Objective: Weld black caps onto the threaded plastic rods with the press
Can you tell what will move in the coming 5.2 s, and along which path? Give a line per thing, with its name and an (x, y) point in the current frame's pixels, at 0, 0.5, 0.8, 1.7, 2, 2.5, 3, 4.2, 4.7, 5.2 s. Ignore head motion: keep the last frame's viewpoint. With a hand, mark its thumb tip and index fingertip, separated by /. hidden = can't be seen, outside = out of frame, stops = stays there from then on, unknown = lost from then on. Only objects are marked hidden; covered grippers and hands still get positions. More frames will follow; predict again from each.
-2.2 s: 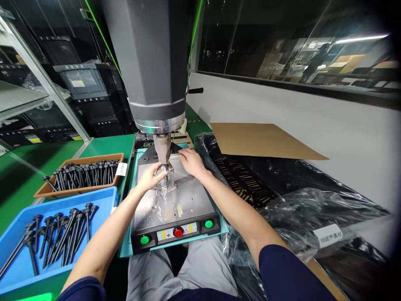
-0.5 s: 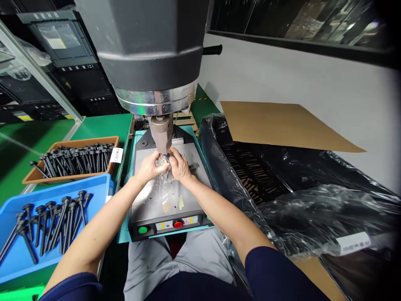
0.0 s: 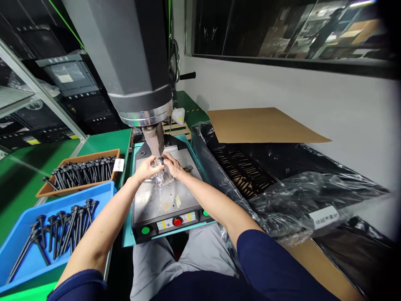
clear plastic film: (161, 180) (161, 179) (161, 180) (163, 176) (163, 176) (163, 176) (163, 176) (159, 195) (150, 202) (150, 199)
left hand: (163, 166)/(160, 162) (158, 164)/(151, 151) (161, 173)/(155, 158) unknown
right hand: (165, 159)/(161, 156) (163, 159)/(159, 157) (165, 156)/(163, 153) (208, 213)/(213, 198) (208, 213)/(213, 199) (208, 214)/(213, 199) (193, 183)/(197, 175) (191, 207)/(190, 195) (164, 164)/(162, 156) (160, 162)/(158, 157)

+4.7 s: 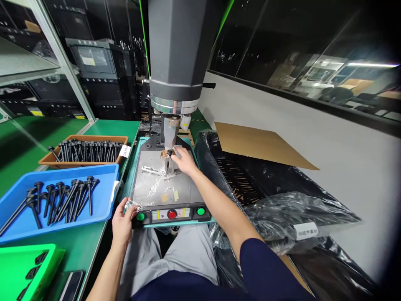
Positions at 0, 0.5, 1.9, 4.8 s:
black threaded plastic rod: (169, 161) (169, 159) (3, 277) hidden
left hand: (134, 204)/(127, 198) (139, 215)/(128, 202) (16, 278)/(14, 276) (40, 261)/(33, 276)
right hand: (173, 156)/(171, 149) (169, 153)/(168, 149) (145, 232)/(141, 223) unknown

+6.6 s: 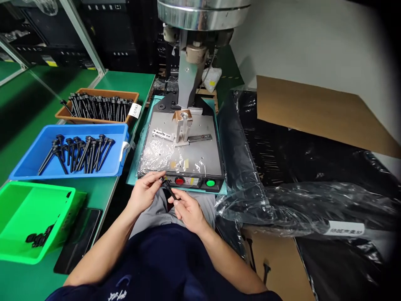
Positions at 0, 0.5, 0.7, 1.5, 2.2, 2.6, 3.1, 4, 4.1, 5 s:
clear plastic film: (158, 156) (158, 156) (158, 156) (158, 156) (158, 156) (158, 156) (158, 156) (170, 156) (171, 155) (179, 127)
black threaded plastic rod: (171, 192) (171, 191) (172, 190) (179, 196) (187, 123) (185, 122) (182, 123) stops
small black cap: (164, 178) (162, 178) (164, 178) (172, 175) (186, 113) stops
left hand: (163, 180)/(166, 173) (161, 180)/(162, 176) (161, 181)/(162, 177) (170, 179)/(172, 174) (168, 185)/(171, 180) (165, 183)/(168, 181) (167, 180)/(170, 179) (172, 142)/(173, 140) (173, 141)/(175, 138) (168, 119)/(167, 115)
right hand: (174, 201)/(170, 190) (174, 197)/(169, 186) (171, 199)/(168, 188) (174, 186)/(172, 174) (182, 117)/(185, 110) (185, 113)/(184, 114) (184, 114)/(183, 113) (175, 150)/(176, 145) (176, 149)/(177, 146) (193, 116)/(195, 118)

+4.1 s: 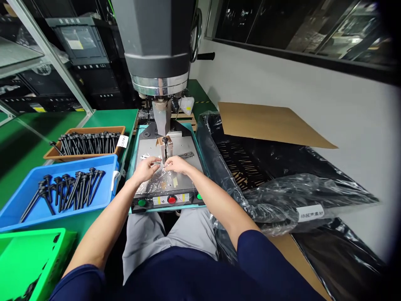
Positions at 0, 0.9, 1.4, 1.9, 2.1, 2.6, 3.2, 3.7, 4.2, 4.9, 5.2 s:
clear plastic film: (160, 177) (163, 151) (163, 148) (163, 149) (164, 148) (167, 149) stops
left hand: (160, 165)/(162, 161) (153, 147)/(151, 143) (151, 137)/(150, 139) (151, 136)/(150, 136) (153, 136)/(154, 135) (160, 143)/(161, 138) (135, 188)/(130, 180) (140, 205)/(130, 198) (140, 202)/(131, 197) (134, 198)/(124, 191) (138, 162)/(133, 156)
right hand: (164, 171)/(165, 168) (172, 142)/(175, 143) (169, 136)/(172, 137) (171, 136)/(173, 138) (171, 136)/(173, 138) (177, 133)/(179, 137) (205, 175)/(205, 171) (202, 197)/(211, 187) (202, 195)/(212, 185) (205, 186)/(211, 178) (185, 153)/(193, 147)

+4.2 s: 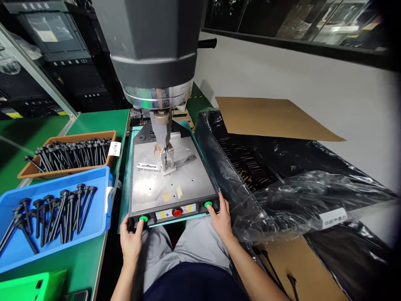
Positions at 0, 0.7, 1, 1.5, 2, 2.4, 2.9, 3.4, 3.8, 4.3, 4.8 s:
clear plastic film: (167, 159) (167, 159) (167, 159) (166, 159) (164, 164) (162, 165) (159, 186) (154, 209) stops
black threaded plastic rod: (166, 158) (166, 158) (166, 158) (166, 158) (166, 158) (166, 158) (163, 157) (168, 164) (165, 176) (160, 181) (72, 211)
small black cap: (164, 146) (164, 146) (164, 146) (164, 146) (164, 146) (164, 146) (163, 145) hidden hidden hidden (71, 188)
left hand: (141, 220)/(130, 214) (134, 220)/(121, 212) (135, 179)/(128, 171) (153, 146)/(154, 139) (153, 156)/(151, 155) (156, 156)/(154, 154) (157, 169)/(155, 166) (147, 157)/(146, 153) (170, 177)/(170, 166) (164, 177)/(167, 172) (81, 199)/(76, 205)
right hand: (210, 204)/(219, 192) (214, 197)/(220, 186) (189, 161)/(196, 152) (184, 149)/(190, 139) (191, 161)/(194, 150) (178, 143)/(176, 137) (163, 150)/(159, 146) (170, 167)/(171, 158) (165, 178)/(168, 169) (163, 176)/(158, 174) (182, 180)/(176, 176)

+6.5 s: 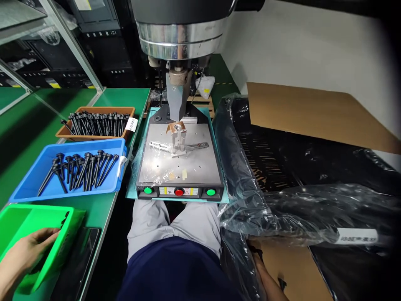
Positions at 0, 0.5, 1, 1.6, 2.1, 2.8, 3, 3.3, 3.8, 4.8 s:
black threaded plastic rod: hidden hidden hidden (203, 198) (187, 200) (184, 199) (185, 197) (186, 185) (181, 137) (178, 129)
small black cap: hidden hidden (173, 199) (173, 189) (169, 184) (173, 186) (176, 185) (180, 174) (171, 126) (175, 121)

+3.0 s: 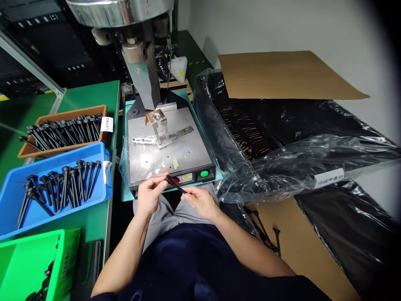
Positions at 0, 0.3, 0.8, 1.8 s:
black threaded plastic rod: (179, 187) (178, 175) (160, 127) (157, 120)
small black cap: (168, 177) (169, 166) (146, 118) (151, 111)
left hand: (167, 183)/(165, 178) (171, 174)/(167, 165) (149, 124)/(142, 118) (153, 116)/(151, 114)
right hand: (184, 195)/(179, 191) (185, 183)/(179, 178) (185, 161)/(184, 146) (193, 174)/(189, 166)

